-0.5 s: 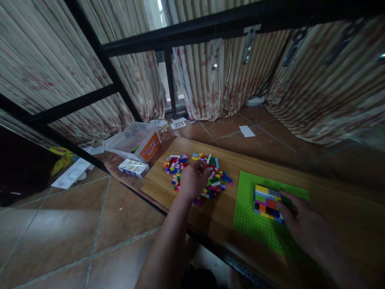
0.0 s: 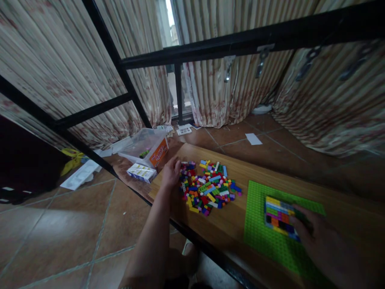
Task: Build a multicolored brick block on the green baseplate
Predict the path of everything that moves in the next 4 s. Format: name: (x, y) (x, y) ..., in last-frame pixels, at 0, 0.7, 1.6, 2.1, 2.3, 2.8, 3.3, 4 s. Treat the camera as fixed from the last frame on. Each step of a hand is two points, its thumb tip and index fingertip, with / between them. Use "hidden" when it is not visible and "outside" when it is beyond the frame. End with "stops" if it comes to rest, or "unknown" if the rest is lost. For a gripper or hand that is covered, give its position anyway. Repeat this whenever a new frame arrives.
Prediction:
long white brick: hidden hidden (279, 202) (279, 206) (275, 203) (266, 197) (268, 202) hidden
left hand: (180, 162)/(180, 157) (195, 170)/(198, 164) (277, 212)/(272, 198) (278, 210)/(269, 215) (276, 208)/(267, 213) (268, 205)/(262, 209) (265, 204)/(258, 212) (214, 186)/(215, 190)
right hand: (293, 216)/(292, 208) (293, 215)/(291, 207) (281, 204)/(272, 212) (277, 211)/(276, 226) (276, 209)/(272, 221) (273, 210)/(267, 213) (262, 210)/(259, 216) (236, 216)/(234, 202)

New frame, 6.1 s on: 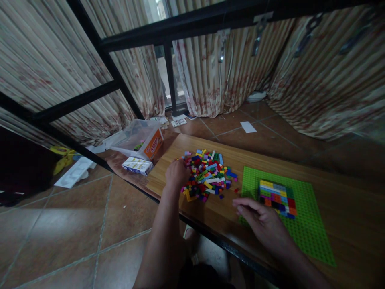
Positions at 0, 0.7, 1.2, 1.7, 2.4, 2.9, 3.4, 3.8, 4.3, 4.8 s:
small pink and magenta bricks: hidden hidden (248, 189) (250, 190) (251, 195) (254, 192) (252, 192) (262, 196) (263, 197) (265, 198)
small lilac brick: hidden hidden hidden hidden hidden hidden hidden (252, 189) (255, 192) (245, 181)
left hand: (189, 169)/(187, 168) (210, 173)/(212, 167) (251, 198)/(254, 184) (253, 193)/(250, 193) (257, 195)/(251, 197) (258, 187)/(255, 191) (260, 189)/(258, 193) (257, 185)/(252, 188) (262, 191)/(254, 190) (247, 178)/(247, 177)
right hand: (239, 206)/(232, 205) (241, 198)/(234, 197) (255, 190)/(250, 190) (254, 189)/(250, 194) (257, 194)/(252, 198) (262, 188)/(253, 197) (259, 189)/(252, 200) (266, 191)/(260, 194) (261, 191)/(255, 198) (267, 193)/(262, 194)

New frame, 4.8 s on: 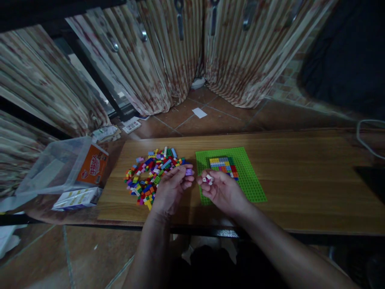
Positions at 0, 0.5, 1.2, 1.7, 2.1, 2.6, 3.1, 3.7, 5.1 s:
small pink and magenta bricks: (208, 179) (200, 185) hidden hidden hidden hidden hidden hidden hidden
small lilac brick: (189, 171) (156, 168) (97, 181) (92, 186) hidden hidden hidden hidden hidden
long red brick with small pink and white pieces: hidden hidden hidden hidden hidden (141, 170) (141, 172) (166, 165) (186, 171)
left hand: (189, 168)/(191, 167) (154, 164)/(157, 163) (91, 179)/(99, 175) (85, 183)/(95, 181) (115, 181)/(122, 181) (122, 184)/(128, 184) (126, 184)/(132, 185) (145, 175)/(152, 176) (193, 173)/(193, 177)
right hand: (209, 174)/(205, 177) (204, 171)/(196, 175) (167, 168)/(166, 168) (168, 172)/(164, 172) (156, 165)/(153, 166) (144, 173)/(142, 171) (142, 179)/(143, 173) (165, 165)/(165, 162) (188, 170)/(195, 180)

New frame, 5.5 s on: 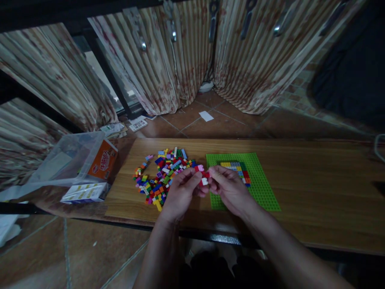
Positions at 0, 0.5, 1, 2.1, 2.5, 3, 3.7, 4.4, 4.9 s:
left hand: (207, 174)/(206, 179) (212, 174)/(212, 180) (210, 174)/(211, 178) (211, 178)/(209, 184) (209, 174)/(207, 182) (210, 176)/(205, 185) (202, 170)/(204, 176) (202, 170)/(202, 178) (209, 183)/(205, 191)
right hand: (208, 169)/(212, 181) (206, 169)/(210, 181) (215, 168)/(212, 172) (212, 170)/(213, 178) (213, 170)/(213, 179) (206, 172)/(208, 182) (212, 169)/(209, 176) (207, 175)/(208, 181) (208, 170)/(204, 183)

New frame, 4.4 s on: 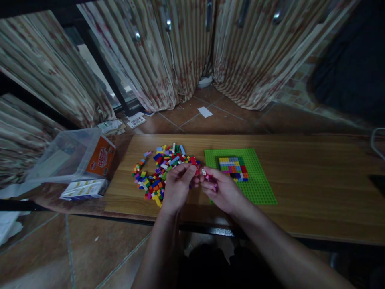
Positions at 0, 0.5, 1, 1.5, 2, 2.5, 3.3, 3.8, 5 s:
long red brick with small pink and white pieces: (195, 164) (205, 174) (179, 168) (161, 164) hidden hidden hidden hidden hidden
small green brick: hidden hidden hidden hidden hidden (158, 155) (204, 163) hidden hidden
small orange brick: hidden hidden hidden hidden hidden (161, 154) hidden hidden (194, 174)
left hand: (199, 165)/(200, 173) (207, 177)/(202, 186) (180, 168)/(181, 182) (175, 168)/(176, 184) (169, 167)/(171, 182) (136, 164)/(151, 167) (203, 164)/(203, 163) (212, 165)/(210, 171) (169, 163)/(171, 166)

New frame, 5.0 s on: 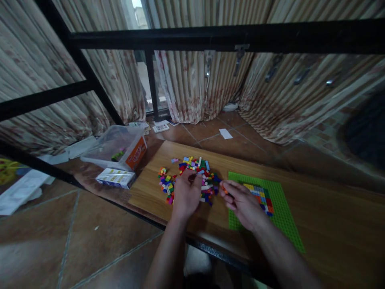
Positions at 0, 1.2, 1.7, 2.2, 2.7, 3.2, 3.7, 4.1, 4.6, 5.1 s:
small pink and light blue brick piece: (174, 161) (174, 161) (175, 161) (185, 172) (191, 176) (189, 175) (191, 175) hidden hidden hidden
left hand: (202, 174)/(201, 177) (167, 172)/(171, 166) (157, 170)/(160, 167) (186, 172)/(188, 175) (193, 174)/(194, 177) (188, 173)/(190, 176) (192, 173)/(193, 177) (184, 178)/(188, 179) (183, 177)/(187, 178) (160, 168)/(163, 169)
right hand: (222, 182)/(221, 186) (195, 160)/(190, 161) (175, 163)/(174, 163) (185, 177)/(183, 175) (192, 177)/(193, 177) (192, 174)/(191, 176) (191, 175)/(193, 178) (201, 176)/(200, 179) (199, 179)/(197, 175) (198, 179)/(195, 174)

